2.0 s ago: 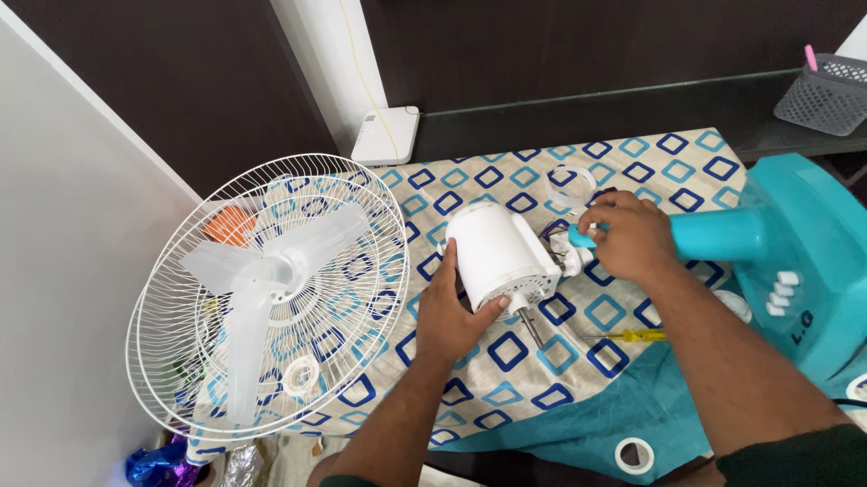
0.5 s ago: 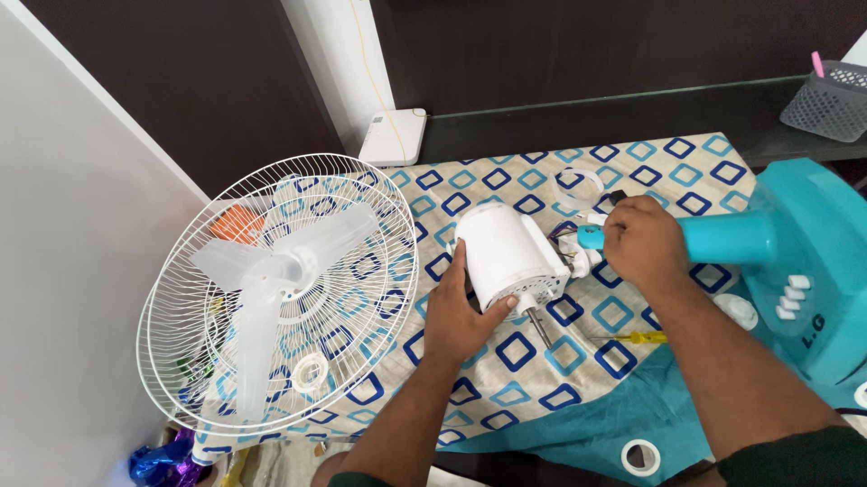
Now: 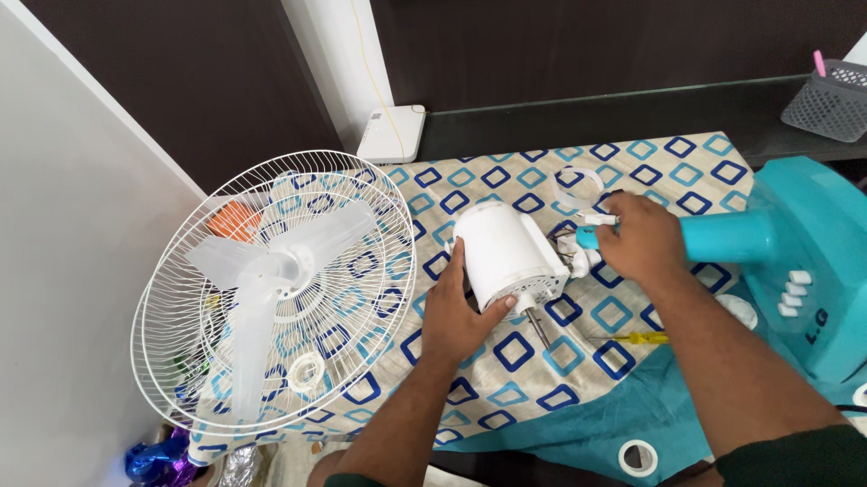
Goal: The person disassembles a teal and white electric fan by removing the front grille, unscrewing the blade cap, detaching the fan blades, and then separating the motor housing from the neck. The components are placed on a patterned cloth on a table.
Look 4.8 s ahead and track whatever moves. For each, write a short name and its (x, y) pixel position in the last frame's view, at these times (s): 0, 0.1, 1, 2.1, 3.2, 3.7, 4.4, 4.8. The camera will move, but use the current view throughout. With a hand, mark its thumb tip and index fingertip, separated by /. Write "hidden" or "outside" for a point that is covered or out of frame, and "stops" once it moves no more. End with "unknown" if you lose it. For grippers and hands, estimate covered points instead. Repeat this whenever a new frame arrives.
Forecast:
teal fan base with neck: (779, 249) (778, 248) (779, 249) (783, 247) (783, 231) stops
small white wing knob: (600, 219) (599, 220) (599, 221) (603, 225) (610, 234) (617, 239) (612, 235) (608, 233)
left hand: (514, 301)/(458, 241) (514, 301)/(458, 241) (514, 301)/(456, 241) (483, 281)/(457, 242) (472, 275)/(457, 242) stops
right hand: (603, 225)/(610, 203) (601, 224)/(596, 216) (595, 225)/(595, 215) (599, 238)/(597, 209) (606, 240)/(601, 233) (629, 238)/(608, 245) (624, 249)/(611, 252) (623, 245)/(599, 239)

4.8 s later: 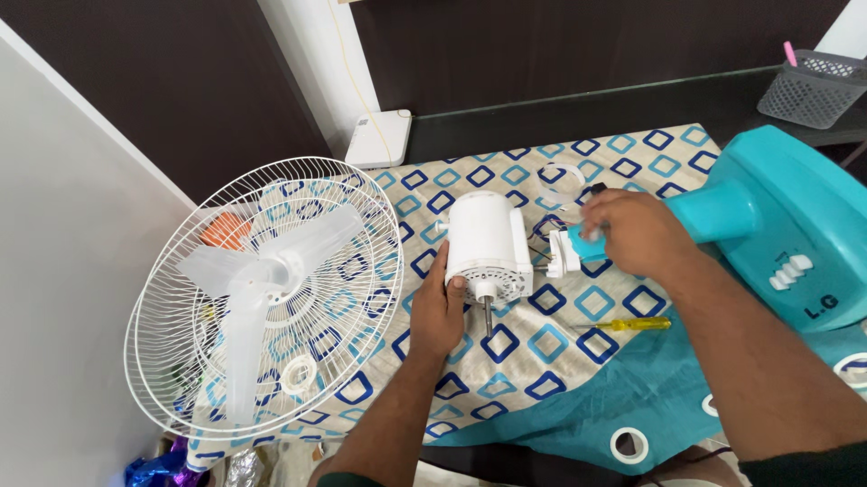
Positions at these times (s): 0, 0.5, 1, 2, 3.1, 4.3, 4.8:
right hand: (605, 238)/(583, 234) (607, 226)/(601, 231) (611, 221)/(604, 225) (591, 234)/(584, 213) (603, 242)/(588, 220) (595, 215)/(615, 234) (601, 235)/(600, 210)

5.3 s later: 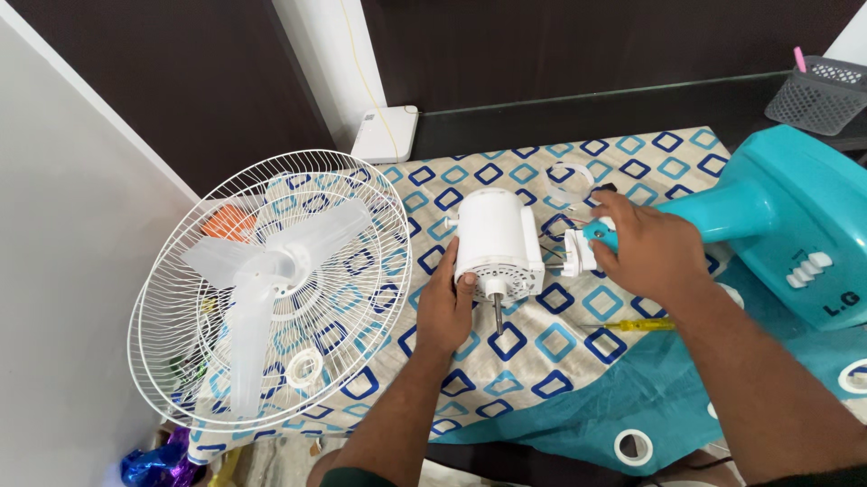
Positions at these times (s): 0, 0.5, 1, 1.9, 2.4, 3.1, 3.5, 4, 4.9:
left hand: (471, 269)/(454, 238) (471, 267)/(454, 237) (470, 268)/(453, 238) (472, 269)/(453, 238) (472, 269)/(453, 239) (499, 271)/(491, 251) (629, 238)/(589, 214) (601, 224)/(594, 199) (610, 238)/(603, 230)
right hand: (600, 247)/(603, 198) (603, 252)/(603, 201) (608, 254)/(615, 199) (597, 247)/(610, 194) (629, 215)/(640, 191) (639, 275)/(656, 281) (642, 277)/(654, 287) stops

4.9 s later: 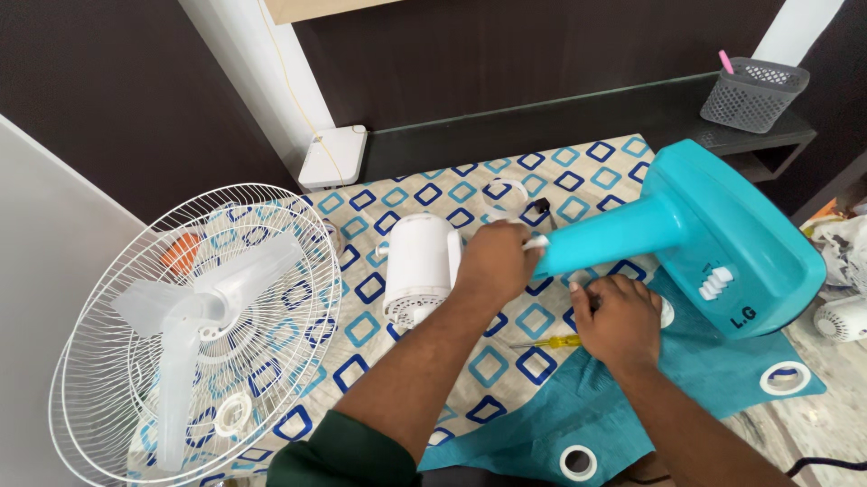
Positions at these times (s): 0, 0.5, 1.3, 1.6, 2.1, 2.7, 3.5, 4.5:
left hand: (538, 254)/(532, 246) (533, 249)/(546, 242) (545, 256)/(535, 241) (524, 242)/(530, 222) (530, 238)/(529, 218) (545, 254)/(528, 234) (527, 243)/(547, 215) (529, 244)/(533, 226)

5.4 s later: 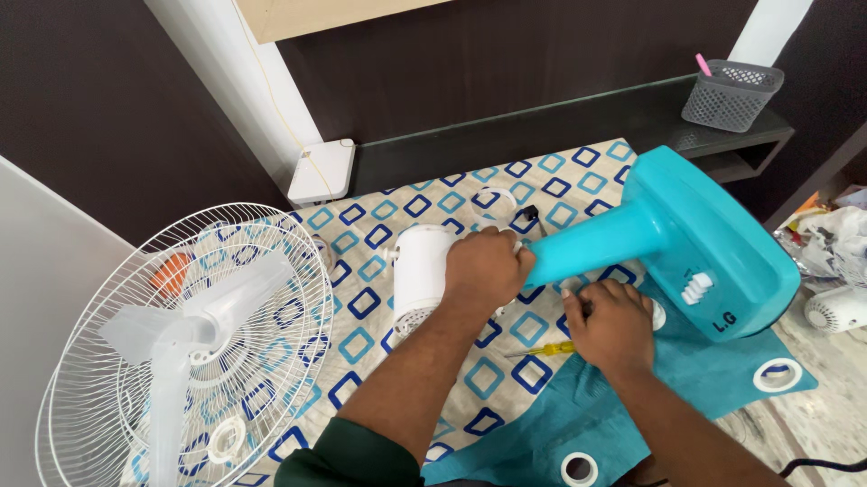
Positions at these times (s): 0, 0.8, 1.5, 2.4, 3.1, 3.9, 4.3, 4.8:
teal fan base with neck: (667, 235) (662, 244) (551, 205) (564, 211) (647, 225) (660, 223) stops
small white wing knob: (520, 246) (518, 290) (515, 339) (507, 341) (535, 277) (535, 277) (535, 277) (517, 280)
left hand: (523, 251)/(508, 251) (551, 273)/(532, 296) (513, 321)/(519, 354) (494, 325)/(484, 303) (502, 297)/(485, 271) (426, 308)/(413, 280) (434, 309)/(418, 274) (505, 341)/(483, 299)
right hand: (568, 297)/(584, 305) (612, 287)/(609, 286) (530, 307)/(536, 241) (518, 330)/(557, 259) (568, 284)/(590, 243) (557, 270)/(578, 241) (560, 269)/(592, 244) (509, 291)/(516, 274)

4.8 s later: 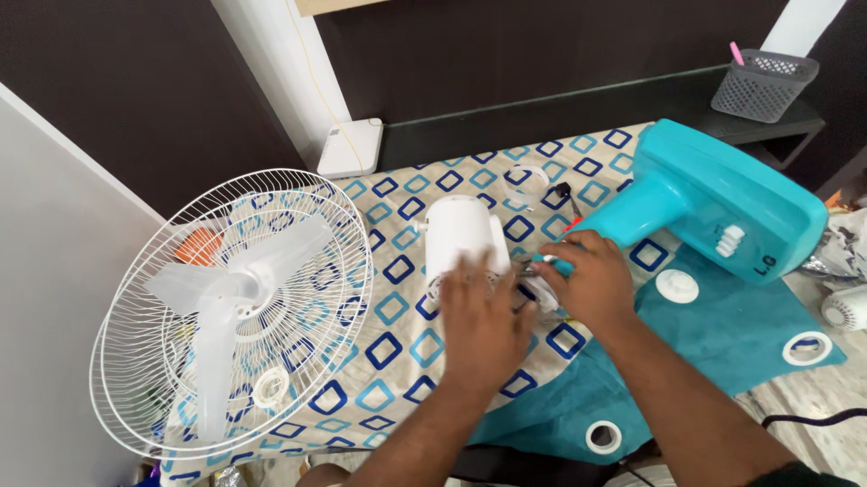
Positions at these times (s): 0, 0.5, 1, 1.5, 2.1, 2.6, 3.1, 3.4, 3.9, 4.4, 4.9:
left hand: (533, 313)/(515, 271) (556, 313)/(538, 283) (550, 312)/(536, 282) stops
right hand: (535, 269)/(543, 253) (561, 261)/(553, 243) (553, 239)/(552, 224) (542, 262)/(550, 227) (548, 256)/(535, 249) (545, 256)/(548, 244) (551, 258)/(539, 254) (548, 253)/(555, 230) (542, 258)/(547, 235) (551, 263)/(541, 250) (554, 259)/(545, 245)

